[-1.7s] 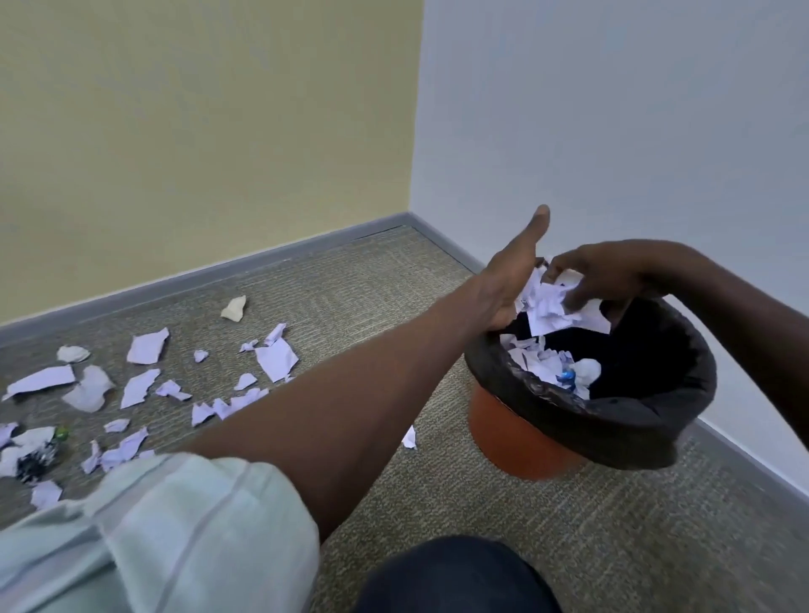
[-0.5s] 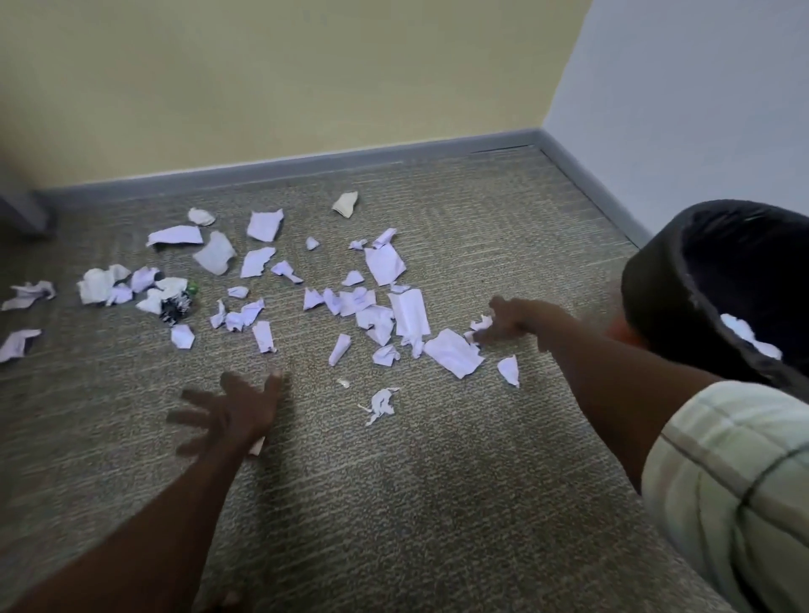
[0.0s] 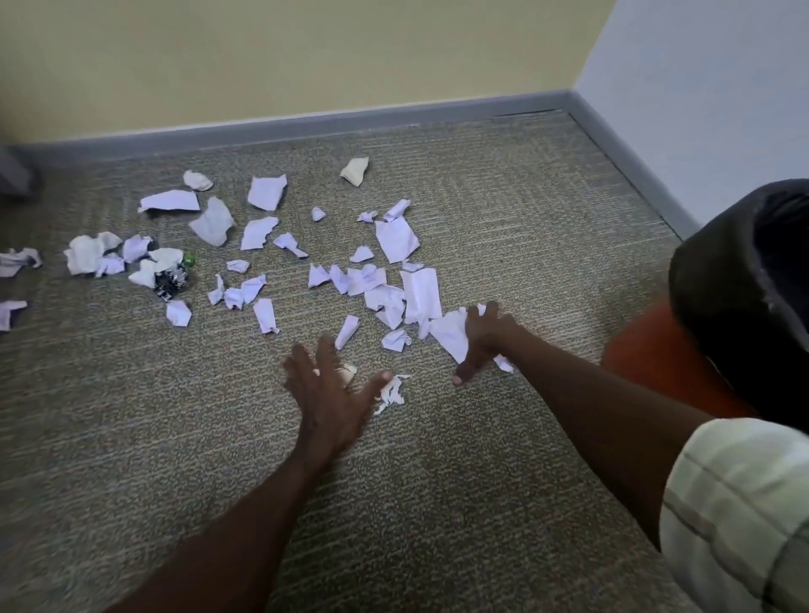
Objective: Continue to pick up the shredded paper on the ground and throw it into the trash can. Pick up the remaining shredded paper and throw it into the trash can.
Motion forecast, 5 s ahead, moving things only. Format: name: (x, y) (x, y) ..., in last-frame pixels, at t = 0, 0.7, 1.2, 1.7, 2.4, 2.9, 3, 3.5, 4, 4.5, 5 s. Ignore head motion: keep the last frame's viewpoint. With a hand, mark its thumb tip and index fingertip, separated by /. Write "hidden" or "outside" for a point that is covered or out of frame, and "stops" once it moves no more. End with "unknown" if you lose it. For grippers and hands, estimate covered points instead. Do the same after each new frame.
bunch of torn white paper: (436, 335) (390, 335) (378, 332) (394, 269) (659, 120) outside outside outside hidden hidden hidden
left hand: (390, 371)/(325, 335) (372, 357)/(372, 332) (378, 342)/(380, 338) (392, 284)/(398, 269) (615, 143)/(630, 118) outside outside outside (386, 211)/(387, 224) (290, 325)/(264, 280) (270, 280)/(276, 280)
right hand: (453, 381)/(477, 302) (410, 368)/(399, 311) (380, 351)/(388, 330) (393, 292)/(397, 275) (651, 184)/(634, 182) outside outside outside (501, 280)/(491, 281) (351, 361)/(369, 320) (410, 291)/(406, 286)

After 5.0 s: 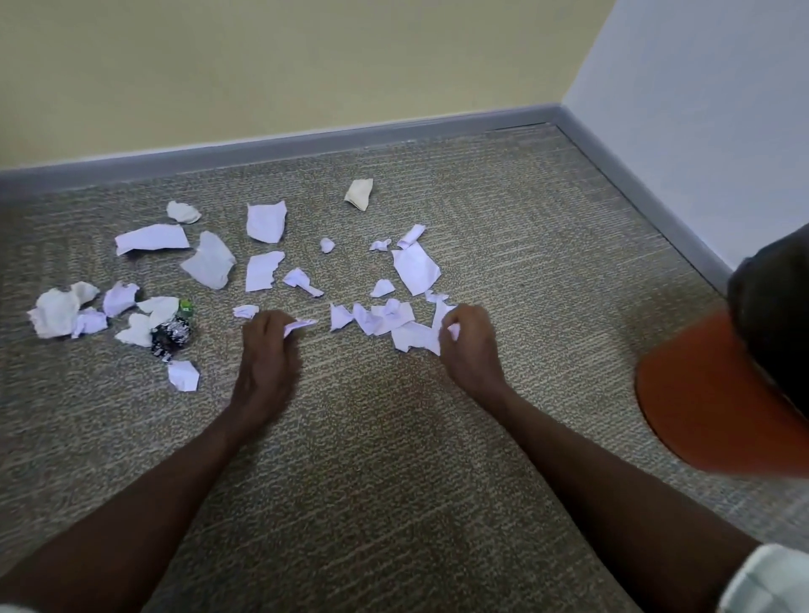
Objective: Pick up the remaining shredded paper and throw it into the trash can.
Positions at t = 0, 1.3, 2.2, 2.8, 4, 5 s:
bunch of torn white paper: (389, 319) (408, 325) outside outside hidden hidden
left hand: (292, 330)/(295, 327) (402, 353)/(401, 311) (803, 146)/(777, 98) outside (200, 314)/(176, 297) (42, 277)/(30, 311)
right hand: (450, 332)/(446, 327) (398, 336)/(404, 328) outside outside (428, 325)/(402, 305) (428, 413)/(400, 374)

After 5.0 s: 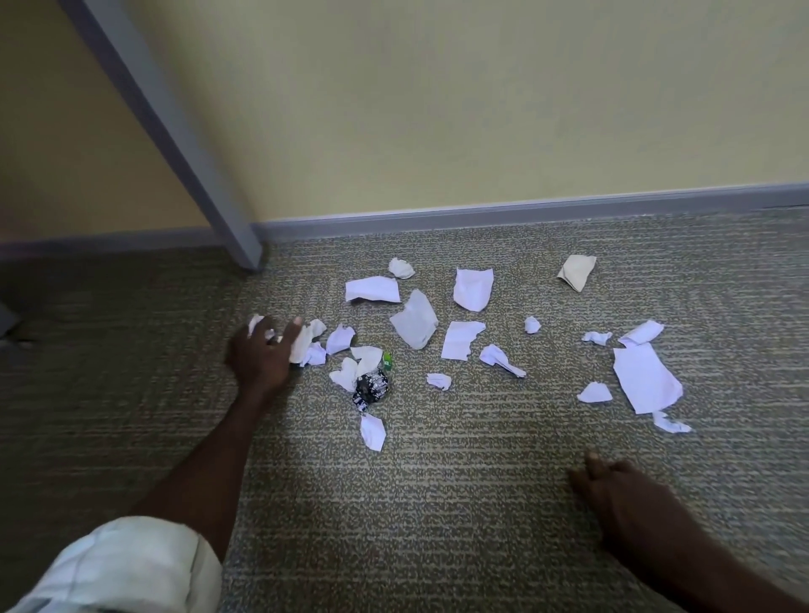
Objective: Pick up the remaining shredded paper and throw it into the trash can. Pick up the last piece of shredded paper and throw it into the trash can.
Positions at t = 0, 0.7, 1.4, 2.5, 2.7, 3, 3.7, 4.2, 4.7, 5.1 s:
wad of crumpled white tissue and paper: (297, 341) (409, 394) (364, 410) (365, 422) (365, 422) (367, 419) (510, 330) outside hidden hidden
bunch of paper scraps with dark wrapper: (415, 321) (415, 321) (415, 321) (424, 338) (433, 328) (460, 337) (643, 315) outside hidden outside
left hand: (297, 314)/(279, 335) (409, 407)/(409, 388) (371, 423)/(371, 410) (367, 436)/(357, 410) (366, 438)/(358, 411) (368, 434)/(361, 408) (532, 339)/(524, 323) outside unknown
right hand: (643, 592)/(603, 513) (601, 514)/(599, 517) (458, 525)/(452, 443) (409, 361)/(447, 338) (456, 351)/(462, 342) (478, 352)/(486, 357) (752, 348)/outside unknown

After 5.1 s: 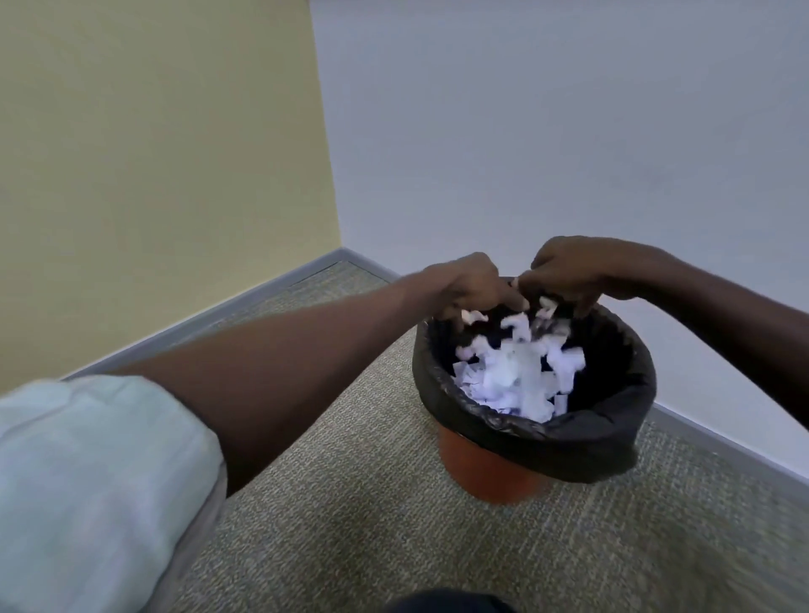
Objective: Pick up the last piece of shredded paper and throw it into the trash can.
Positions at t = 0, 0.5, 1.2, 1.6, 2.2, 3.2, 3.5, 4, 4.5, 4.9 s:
bunch of flat white paper pieces: outside outside outside outside outside (69, 493) (83, 465) (77, 385) (176, 258) (335, 227)
left hand: (527, 307)/(495, 295) (372, 239)/(373, 255) outside/(20, 402) outside outside (94, 490)/(97, 481) (111, 463)/(121, 438) (56, 364)/(108, 377) (132, 210)/(199, 233) (265, 217)/(313, 232)
right hand: (517, 286)/(545, 297) (439, 275)/(450, 285) (197, 388)/(212, 377) (213, 488)/(229, 452) (244, 510)/(231, 483) (204, 501)/(193, 499) (119, 449)/(105, 459) (113, 375)/(114, 380) (197, 232)/(189, 243) (355, 209)/(350, 231)

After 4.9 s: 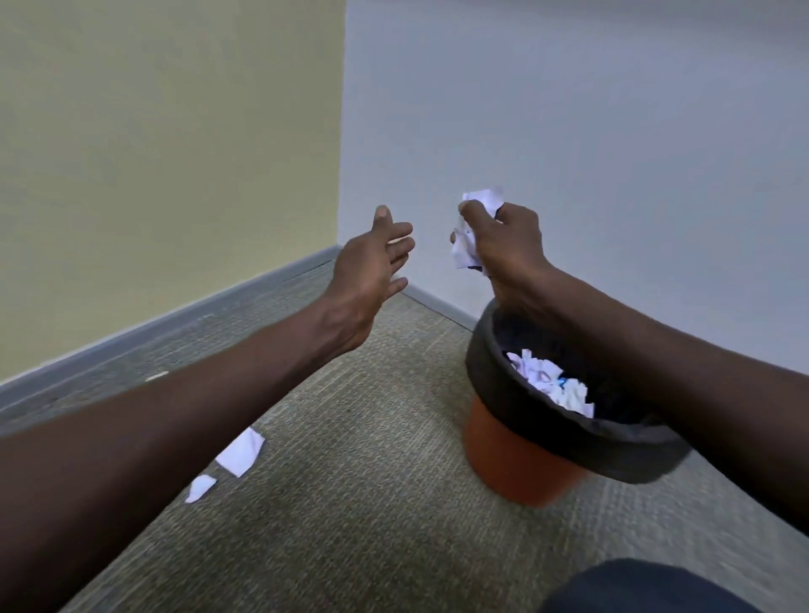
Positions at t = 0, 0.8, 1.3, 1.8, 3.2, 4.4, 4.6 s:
bunch of flat white paper pieces: (474, 227) (535, 365) hidden hidden hidden hidden hidden
bunch of white and cream paper scraps: (241, 451) (241, 451) (241, 451) (241, 451) (255, 467) (380, 321) (482, 286)
small white paper scraps: (200, 488) (200, 488) (200, 488) (200, 488) (199, 490) (338, 264) (449, 235)
left hand: (385, 209)/(414, 230) (395, 234)/(413, 253) (183, 335)/(193, 372) (167, 457)/(121, 431) (210, 469)/(193, 453) (353, 244)/(362, 267) (463, 208)/(462, 233)
right hand: (468, 211)/(469, 233) (530, 293)/(519, 294) (325, 348)/(318, 348) (260, 465)/(200, 408) (250, 454)/(257, 451) (376, 327)/(383, 319) (479, 297)/(492, 290)

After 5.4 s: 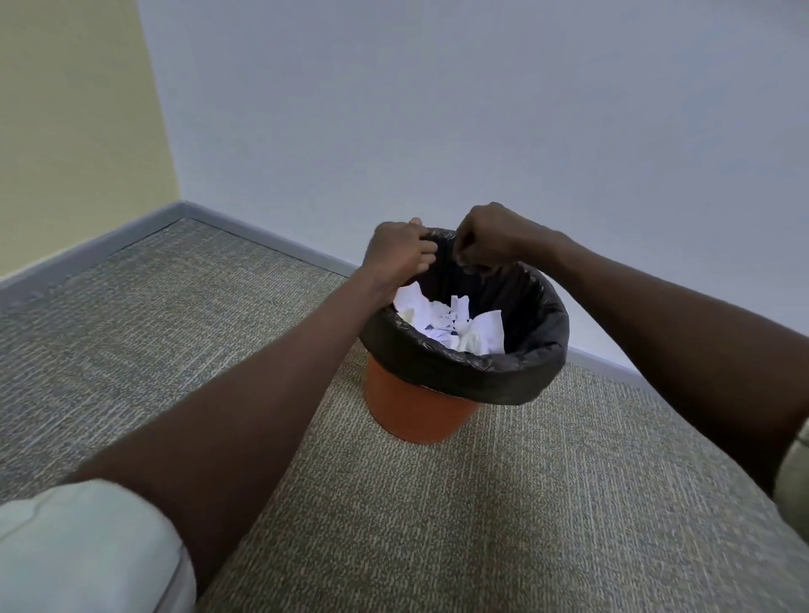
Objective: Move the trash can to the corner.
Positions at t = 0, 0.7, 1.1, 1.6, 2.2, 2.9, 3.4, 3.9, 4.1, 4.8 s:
orange trash can with black liner: (455, 341) (455, 341) (455, 341) (455, 341) (450, 372) (437, 371) (339, 362) (191, 280) (196, 262) (196, 229)
left hand: (420, 232)/(430, 243) (405, 248)/(404, 222) (376, 251)/(365, 228) (368, 241)/(338, 265) (366, 245)/(354, 262) (355, 248)/(352, 293) (125, 114)/(153, 150) outside outside (77, 143)/(70, 145)
right hand: (473, 257)/(464, 266) (506, 280)/(508, 288) (524, 252)/(534, 257) (533, 287)/(543, 294) (539, 287)/(545, 309) (538, 290)/(541, 299) (452, 203)/(455, 215) (286, 82)/(266, 80) (269, 87)/(247, 77) (257, 139)/(258, 156)

